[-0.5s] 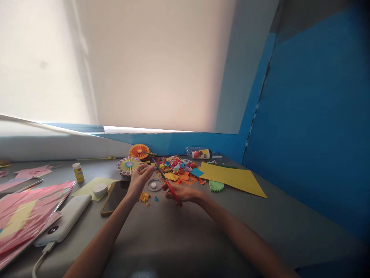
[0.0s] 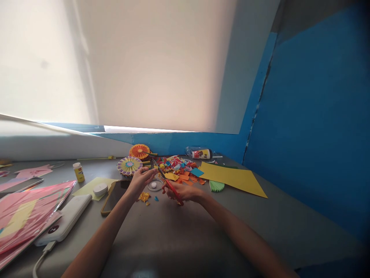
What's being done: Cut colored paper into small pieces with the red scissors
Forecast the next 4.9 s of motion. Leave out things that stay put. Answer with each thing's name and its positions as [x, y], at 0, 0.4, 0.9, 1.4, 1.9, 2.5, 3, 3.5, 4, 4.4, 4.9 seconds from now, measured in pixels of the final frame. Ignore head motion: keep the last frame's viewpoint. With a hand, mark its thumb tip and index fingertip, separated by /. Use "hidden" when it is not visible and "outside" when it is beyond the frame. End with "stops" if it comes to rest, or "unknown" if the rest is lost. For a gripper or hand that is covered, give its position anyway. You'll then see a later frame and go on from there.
red-handled scissors: [167, 182] [167, 182] [167, 185] [167, 181] [169, 180] [168, 181] [177, 168] [178, 168] [177, 169] [175, 169] [168, 180]
small orange-yellow paper piece: hidden hidden hidden hidden hidden hidden hidden hidden hidden [170, 183] [154, 170]
left hand: [155, 169]/[150, 170] [155, 169]/[151, 171] [155, 169]/[151, 170] [154, 168]/[154, 168] [153, 167]/[153, 168] [152, 166]/[150, 169] [144, 183]/[143, 180] [152, 179]/[151, 184] [178, 202]/[178, 203] [173, 185]/[172, 183] [157, 169]/[157, 173]
right hand: [163, 197]/[165, 193] [162, 196]/[166, 193] [160, 193]/[163, 190] [162, 191]/[163, 188] [166, 183]/[166, 188] [166, 181]/[167, 189] [174, 169]/[176, 176] [174, 169]/[178, 176] [172, 170]/[178, 176] [171, 171]/[175, 177] [164, 182]/[169, 185]

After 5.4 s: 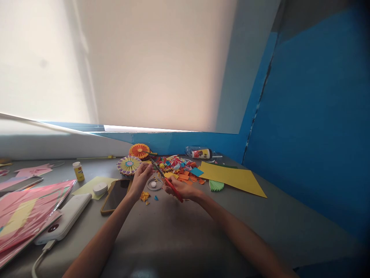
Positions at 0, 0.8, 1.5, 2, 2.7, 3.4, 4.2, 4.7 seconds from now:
red-handled scissors: [166, 181] [168, 182] [168, 181] [168, 180] [169, 182] [176, 171] [176, 170] [171, 172]
small orange-yellow paper piece: hidden hidden hidden hidden hidden hidden [171, 178] [159, 169]
left hand: [153, 164]/[152, 167] [157, 169]/[157, 171] [155, 166]/[155, 171] [153, 165]/[153, 171] [153, 165]/[153, 171] [148, 183]/[142, 188] [173, 183]/[173, 185] [158, 169]/[158, 168]
right hand: [163, 186]/[167, 186] [164, 184]/[169, 187] [168, 175]/[170, 183] [165, 182]/[171, 185] [165, 186]/[171, 186] [173, 172]/[179, 175] [172, 171]/[178, 174] [165, 181]/[170, 176]

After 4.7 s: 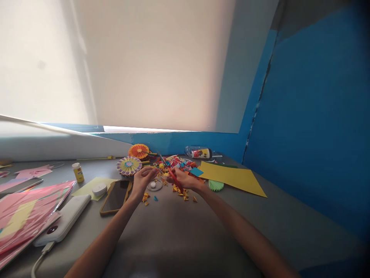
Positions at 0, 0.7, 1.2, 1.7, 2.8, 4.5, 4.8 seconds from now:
red-handled scissors: [171, 173] [169, 184] [169, 184] [168, 184] [168, 185] [176, 179] [177, 172]
left hand: [157, 170]/[157, 169] [158, 169]/[157, 175] [160, 171]/[159, 176] [159, 170]/[159, 175] [155, 166]/[154, 173] [165, 182]/[164, 187] [165, 182]/[170, 180]
right hand: [164, 181]/[169, 177] [164, 196]/[165, 195] [162, 188]/[166, 189] [165, 179]/[168, 187] [162, 186]/[168, 188] [171, 185]/[178, 180] [170, 180]/[173, 180]

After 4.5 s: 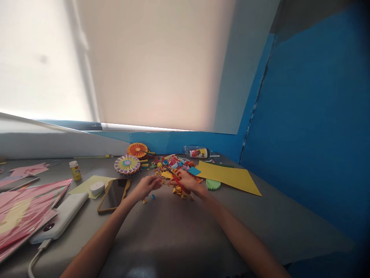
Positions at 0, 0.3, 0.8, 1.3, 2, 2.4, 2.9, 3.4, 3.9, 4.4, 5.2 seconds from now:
red-handled scissors: [174, 178] [175, 170] [171, 171] [165, 182] [164, 182] [165, 182] [166, 181] [165, 182] [165, 181] [172, 174] [172, 179]
small orange-yellow paper piece: [163, 181] [166, 177] [159, 171] [154, 165] [156, 166] [156, 166] [153, 165] [151, 164] [151, 165] hidden hidden
left hand: [163, 180]/[162, 185] [163, 180]/[168, 178] [159, 174]/[160, 172] [153, 167]/[153, 164] [155, 169]/[156, 167] [155, 168]/[157, 166] [153, 166]/[154, 165] [151, 164]/[151, 164] [151, 166]/[153, 165] [149, 177]/[147, 179] [163, 183]/[160, 188]
right hand: [169, 183]/[176, 178] [168, 178]/[171, 178] [167, 173]/[167, 175] [161, 196]/[161, 186] [158, 186]/[164, 186] [159, 186]/[165, 185] [161, 185]/[167, 186] [160, 187]/[166, 187] [160, 185]/[167, 185] [170, 176]/[175, 178] [170, 188]/[177, 179]

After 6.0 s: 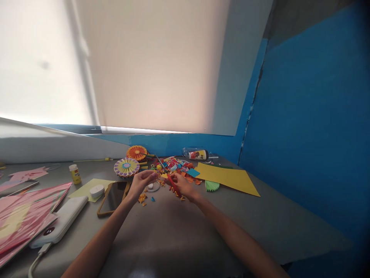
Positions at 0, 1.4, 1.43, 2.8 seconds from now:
red-handled scissors: [169, 176] [164, 185] stops
small orange-yellow paper piece: [158, 173] [154, 167] stops
left hand: [156, 174]/[157, 173] [155, 169]/[154, 173] [155, 169]/[154, 173] [152, 167]/[153, 171]
right hand: [164, 179]/[168, 180] [159, 187]/[159, 191] [159, 187]/[159, 191] [162, 182]/[167, 187]

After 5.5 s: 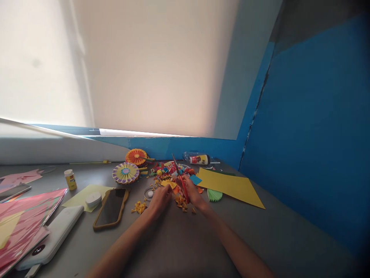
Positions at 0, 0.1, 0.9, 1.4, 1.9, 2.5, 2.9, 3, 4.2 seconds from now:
red-handled scissors: [181, 178] [181, 178] [184, 177] [173, 187] [174, 192] [173, 192] [174, 191] [174, 191] [179, 185]
small orange-yellow paper piece: [171, 188] [171, 184] [171, 181] [163, 171] [165, 173] [165, 173] [164, 173] [164, 173] hidden
left hand: [171, 192]/[172, 195] [172, 189]/[173, 190] [171, 184]/[175, 180] [163, 175]/[164, 170] [164, 177]/[164, 173] [165, 176]/[166, 173] [163, 175]/[163, 172] [162, 175]/[163, 172] [141, 194]/[140, 194]
right hand: [179, 179]/[180, 184] [178, 180]/[180, 182] [176, 180]/[177, 177] [168, 193]/[172, 191] [165, 196]/[171, 193] [172, 182]/[170, 194] [170, 187]/[172, 194] [170, 187]/[173, 194] [181, 182]/[176, 190]

